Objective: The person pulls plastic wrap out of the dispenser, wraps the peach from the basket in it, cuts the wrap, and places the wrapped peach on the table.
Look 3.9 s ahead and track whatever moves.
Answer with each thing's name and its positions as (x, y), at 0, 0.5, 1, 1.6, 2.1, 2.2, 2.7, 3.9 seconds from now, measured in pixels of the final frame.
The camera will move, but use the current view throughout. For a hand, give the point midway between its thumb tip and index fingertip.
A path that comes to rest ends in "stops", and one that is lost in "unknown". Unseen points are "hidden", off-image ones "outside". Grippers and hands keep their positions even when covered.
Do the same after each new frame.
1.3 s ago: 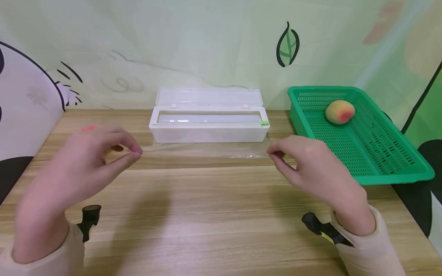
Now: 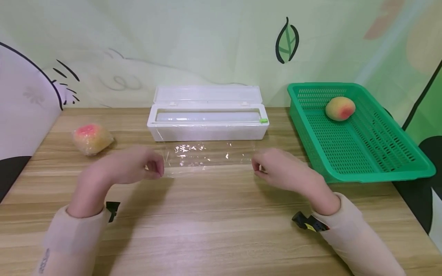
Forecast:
clear plastic wrap sheet: (209, 155) (209, 161) (208, 165) stops
left hand: (164, 174) (166, 184) (169, 173) (172, 171) (171, 175) (170, 174) (170, 156) unknown
right hand: (252, 169) (253, 183) (247, 178) (249, 173) (250, 176) (251, 176) (255, 162) unknown

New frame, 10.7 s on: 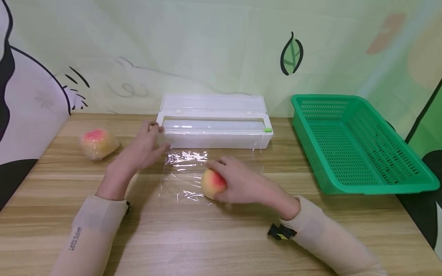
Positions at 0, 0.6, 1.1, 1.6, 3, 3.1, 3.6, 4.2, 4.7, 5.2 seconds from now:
yellow-pink peach: (215, 183) (216, 184) (217, 185) (217, 185) (217, 184) (217, 183) (218, 175) (232, 166) (222, 166) (216, 162)
clear plastic wrap sheet: (209, 170) (209, 170) (209, 170) (210, 172) (210, 171) (210, 171) (211, 167) (211, 164) (208, 163) (208, 160)
left hand: (168, 137) (169, 138) (171, 137) (176, 187) (171, 191) (171, 191) (171, 186) (172, 176) (171, 171) (173, 161)
right hand: (208, 178) (209, 178) (230, 181) (250, 195) (253, 192) (253, 191) (253, 183) (248, 169) (239, 165) (240, 160)

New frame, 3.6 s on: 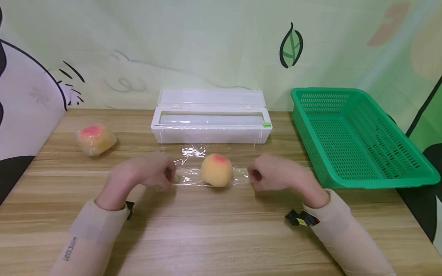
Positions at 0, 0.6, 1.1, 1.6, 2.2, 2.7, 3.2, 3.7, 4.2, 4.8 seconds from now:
yellow-pink peach: (217, 170) (231, 161) (220, 161) (214, 157) (214, 153) (214, 152) (216, 152) (219, 148) (219, 144) (220, 143)
clear plastic wrap sheet: (209, 163) (209, 159) (206, 158) (206, 155) (207, 152) (209, 150) (210, 150) (210, 146) (210, 142) (211, 141)
left hand: (169, 182) (170, 172) (169, 166) (171, 157) (173, 151) (188, 153) (191, 154) (194, 150) (195, 140) (201, 139)
right hand: (252, 178) (247, 164) (237, 160) (239, 155) (237, 148) (237, 143) (245, 147) (247, 139) (250, 130) (250, 126)

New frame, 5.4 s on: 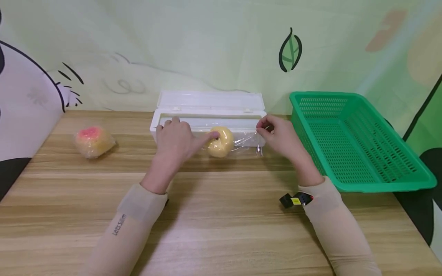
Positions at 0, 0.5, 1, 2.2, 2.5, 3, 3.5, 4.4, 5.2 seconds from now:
yellow-pink peach: (220, 142) (220, 141) (217, 140) (219, 134) (217, 134) (219, 131) (220, 127) (220, 126) (221, 121)
clear plastic wrap sheet: (211, 141) (212, 140) (211, 139) (204, 135) (201, 131) (202, 130) (203, 126) (203, 121) (203, 116)
left hand: (201, 140) (201, 138) (198, 134) (178, 146) (172, 141) (163, 130) (167, 137) (171, 130) (172, 129)
right hand: (253, 129) (241, 128) (216, 143) (216, 138) (217, 138) (216, 133) (213, 133) (217, 128) (218, 123)

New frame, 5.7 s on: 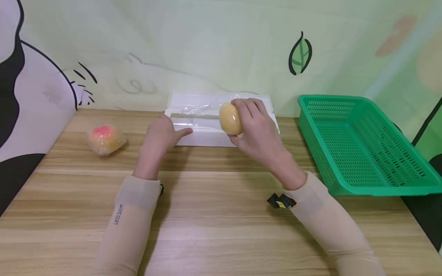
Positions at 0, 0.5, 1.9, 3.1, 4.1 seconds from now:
yellow-pink peach: (233, 118) (237, 118) (250, 116) (245, 158) (232, 181)
clear plastic wrap sheet: (213, 112) (217, 109) (220, 107) (220, 149) (220, 160)
left hand: (180, 127) (180, 127) (180, 129) (178, 130) (197, 185)
right hand: (228, 120) (233, 120) (244, 118) (237, 156) (225, 178)

